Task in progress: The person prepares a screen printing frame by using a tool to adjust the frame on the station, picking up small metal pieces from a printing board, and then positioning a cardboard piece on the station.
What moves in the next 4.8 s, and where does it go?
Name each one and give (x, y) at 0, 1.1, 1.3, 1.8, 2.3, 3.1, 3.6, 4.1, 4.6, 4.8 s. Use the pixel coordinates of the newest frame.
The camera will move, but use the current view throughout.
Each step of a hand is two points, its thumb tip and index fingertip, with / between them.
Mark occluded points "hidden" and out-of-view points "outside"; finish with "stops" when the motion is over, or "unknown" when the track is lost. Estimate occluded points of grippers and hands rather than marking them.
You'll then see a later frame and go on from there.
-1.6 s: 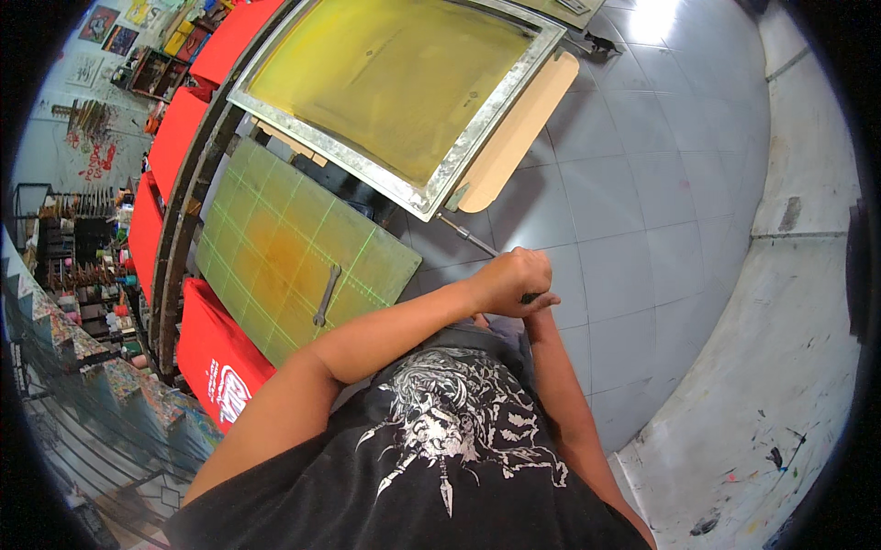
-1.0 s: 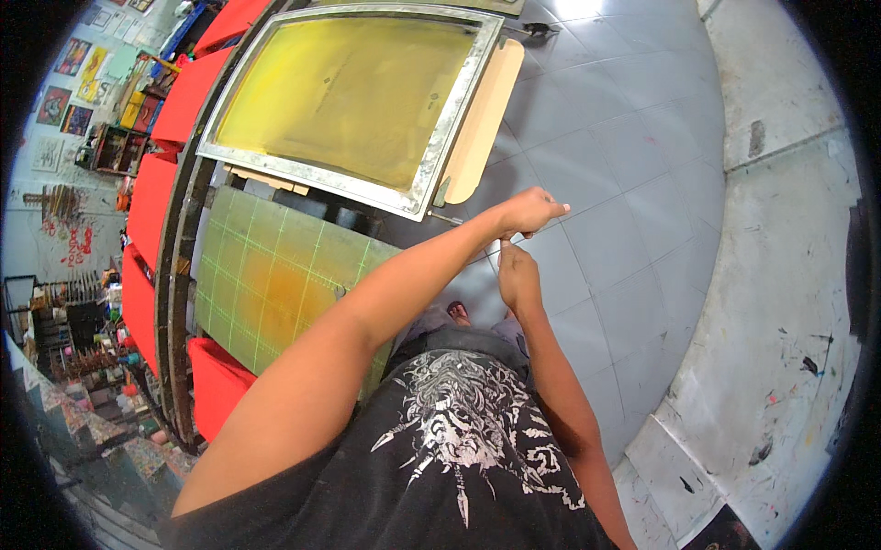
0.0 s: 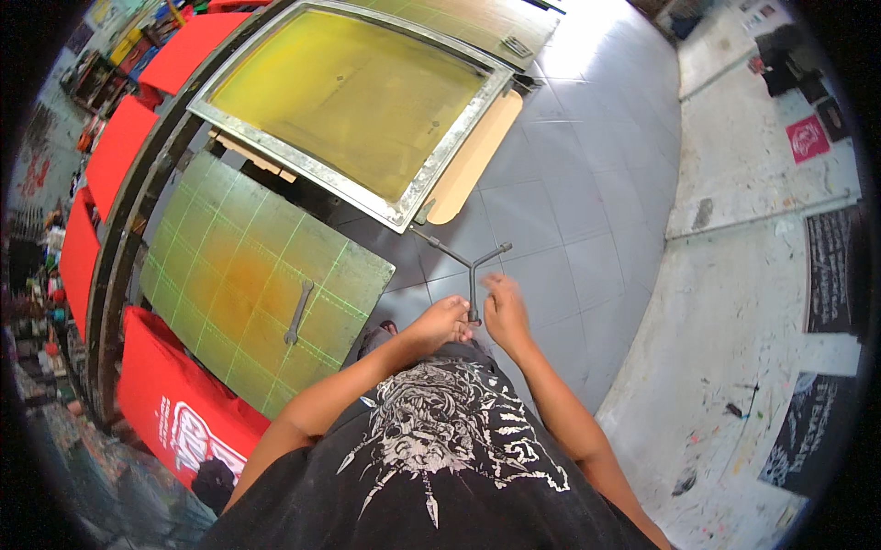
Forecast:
Y-shaped metal socket wrench: (472, 267) (461, 266) (460, 268) (464, 268) (461, 265) (449, 249) (453, 251) (459, 257) (468, 272) (483, 280)
left hand: (469, 302)/(470, 311) (464, 279)/(470, 300) (467, 278)/(473, 298) (493, 316)/(482, 292) (525, 304)/(514, 298) (531, 226)/(529, 226) (541, 249)/(524, 245) (537, 244)/(529, 238) (521, 259)/(523, 242) (540, 271)/(540, 256)
right hand: (492, 289)/(492, 269) (465, 266)/(464, 264) (457, 270)/(458, 268) (451, 263)/(466, 272) (465, 261)/(470, 272) (459, 282)/(461, 293) (463, 277)/(465, 298) (458, 290)/(449, 294) (468, 274)/(469, 292) (487, 287)/(485, 298)

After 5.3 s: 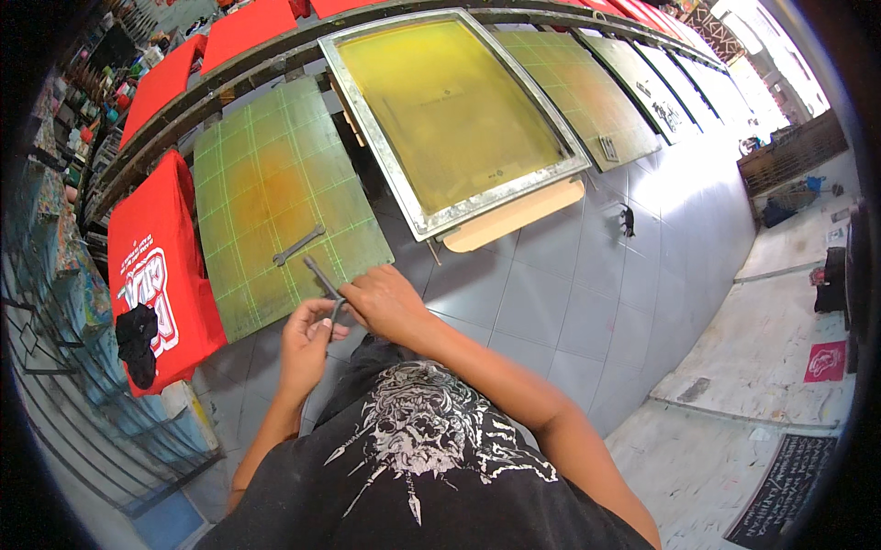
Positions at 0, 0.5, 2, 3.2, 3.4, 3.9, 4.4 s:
Y-shaped metal socket wrench: (340, 298) (273, 252) (274, 244) stops
aluminium printing frame with yellow mesh: (450, 110) (450, 110) outside (474, 15) (572, 27) (571, 28) (562, 61)
left hand: (332, 318)/(330, 298) (273, 263)/(270, 259) unknown
right hand: (351, 309)/(354, 298) (527, 163)/(540, 144) outside (741, 72)/(732, 69) (726, 84)/(717, 82) (645, 70)/(649, 79) (625, 86)/(628, 95)

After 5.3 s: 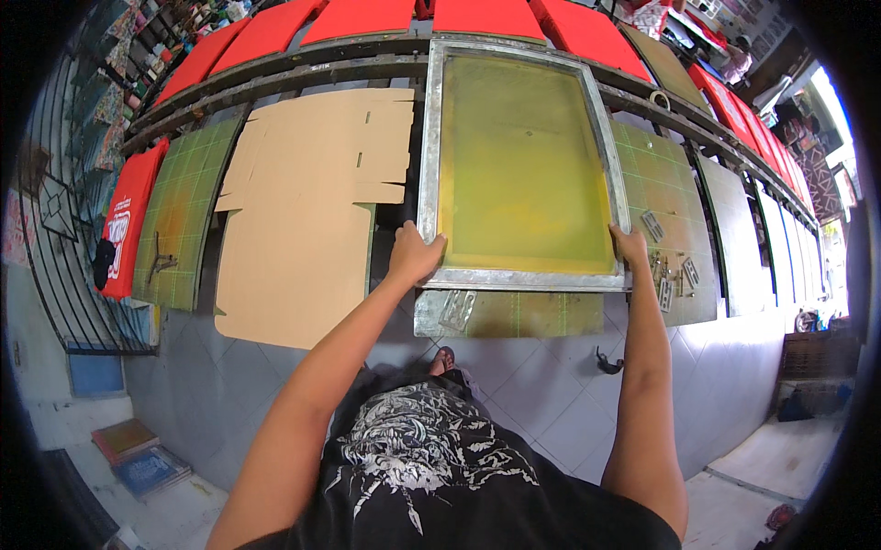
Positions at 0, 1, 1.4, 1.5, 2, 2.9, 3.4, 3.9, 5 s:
left hand: (442, 235)/(412, 231) (244, 331)/(232, 303) stops
right hand: (611, 224)/(625, 231) (369, 346)/(395, 318) (360, 346)/(380, 319) stops

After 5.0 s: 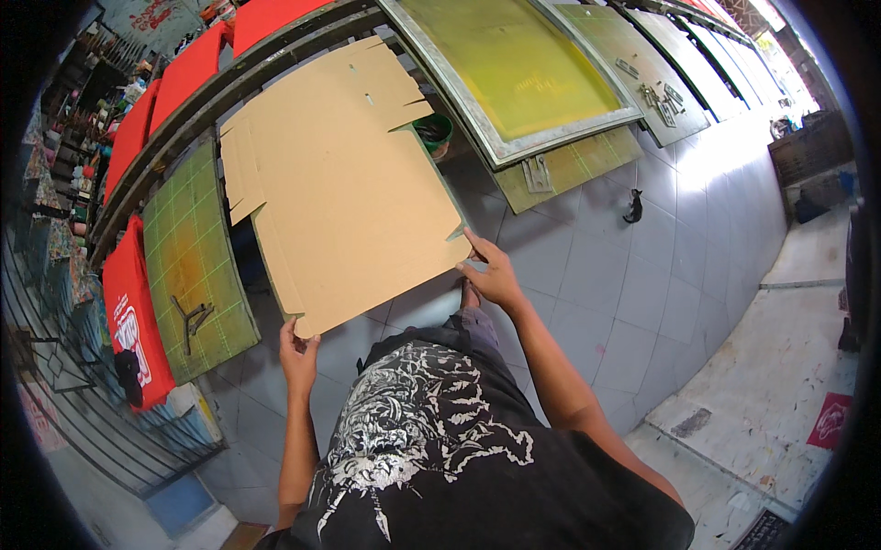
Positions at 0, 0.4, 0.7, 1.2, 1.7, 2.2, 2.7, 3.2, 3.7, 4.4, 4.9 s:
flat die-cut cardboard sheet: (341, 179) (341, 183) (335, 184) (328, 185) (325, 186) (324, 186) (336, 184) (338, 178) stops
right hand: (461, 267)/(466, 228) (462, 265)/(466, 227) (471, 259)/(479, 223) (482, 236)/(484, 217) (480, 236)/(482, 217) (477, 237)/(478, 217) (473, 228)/(470, 225) (461, 231)/(463, 240) stops

